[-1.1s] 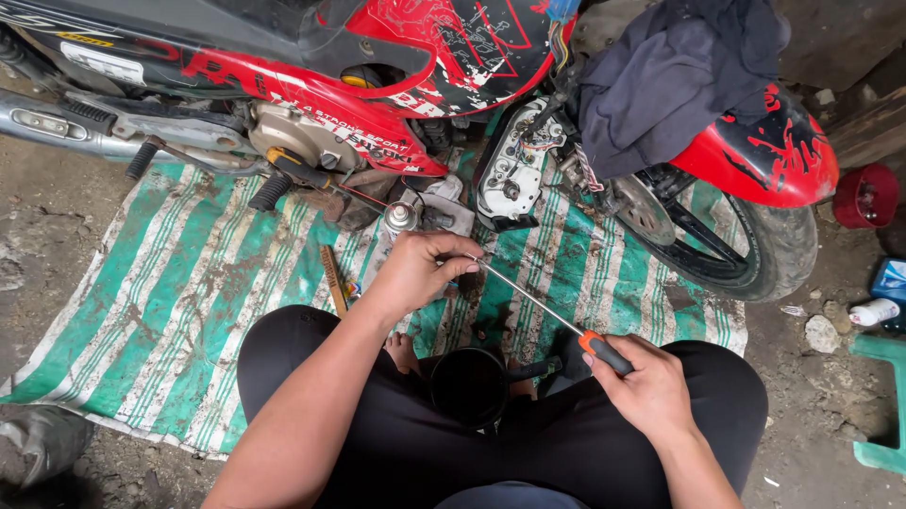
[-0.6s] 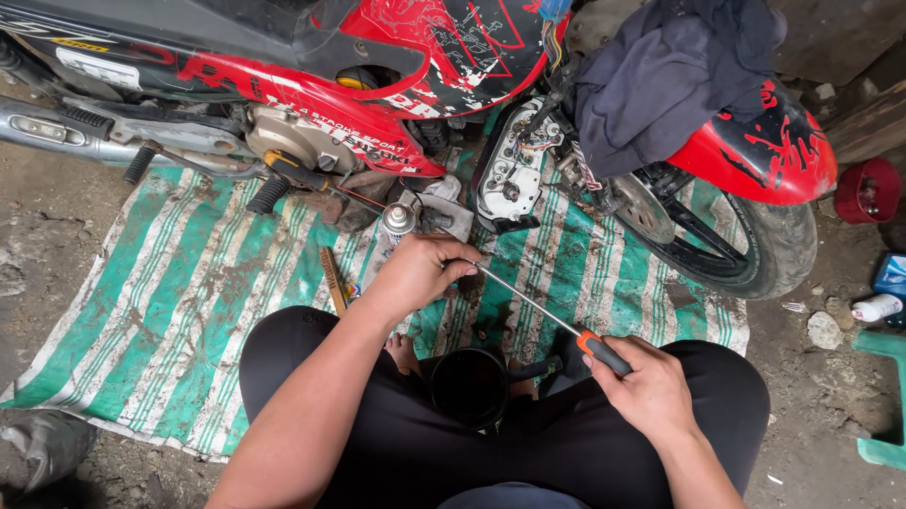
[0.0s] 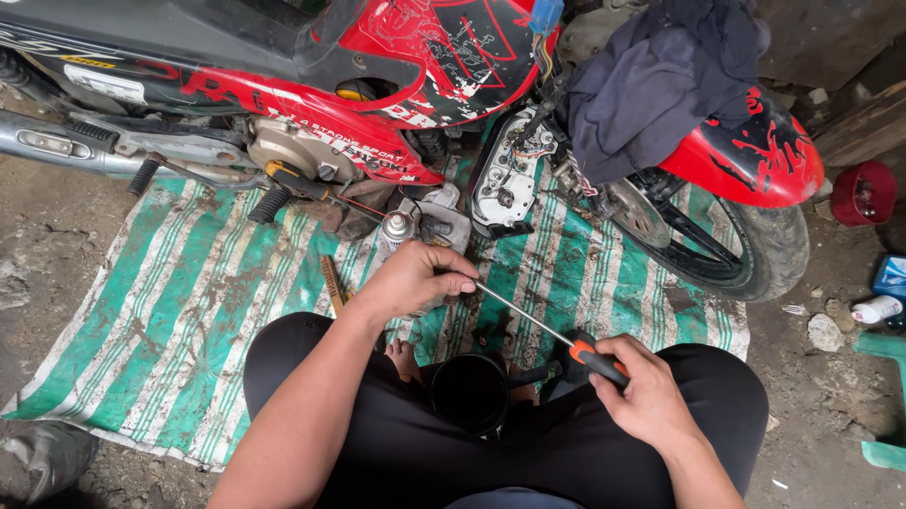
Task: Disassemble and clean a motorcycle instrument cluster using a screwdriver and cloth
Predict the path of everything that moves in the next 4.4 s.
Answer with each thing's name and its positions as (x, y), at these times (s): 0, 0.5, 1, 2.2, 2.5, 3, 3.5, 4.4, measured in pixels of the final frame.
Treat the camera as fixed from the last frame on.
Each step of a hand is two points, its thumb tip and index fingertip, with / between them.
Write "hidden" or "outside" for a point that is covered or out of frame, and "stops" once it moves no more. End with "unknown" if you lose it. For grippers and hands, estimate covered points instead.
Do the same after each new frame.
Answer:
orange and black screwdriver: (561, 338) (599, 299) (618, 301) (597, 296) (589, 288) (591, 273) (568, 239) (580, 224)
white motorcycle instrument cluster: (510, 174) (510, 174) (516, 176) (444, 226) (444, 228) (448, 230) (451, 231) (456, 229)
left hand: (468, 290)/(473, 280) (558, 222)/(552, 194) (511, 164)/(482, 144) (431, 211)/(440, 161) (435, 216)/(438, 161) (438, 217)/(439, 161) (439, 211)/(445, 167) (442, 210)/(446, 168)
right hand: (601, 382)/(597, 354) (621, 343)/(614, 320) (641, 350)/(635, 326) (646, 361)/(639, 319) (637, 353)/(633, 310) (644, 330)/(645, 290) (626, 274)/(628, 228) (633, 246)/(673, 147)

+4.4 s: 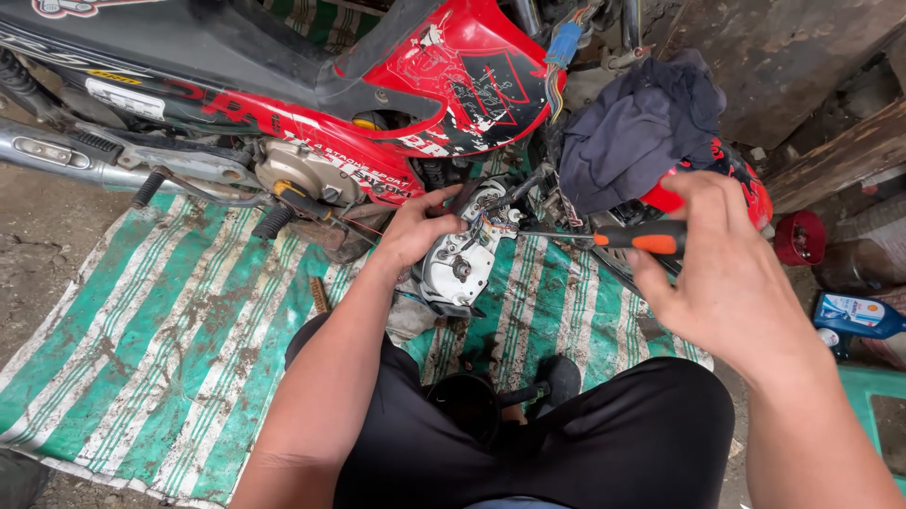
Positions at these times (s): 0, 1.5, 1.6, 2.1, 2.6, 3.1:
right hand: (643, 258)/(678, 178) (649, 229)/(699, 181) (663, 249)/(690, 177) (648, 229)/(685, 215) (647, 272)/(655, 225) (653, 252)/(671, 257)

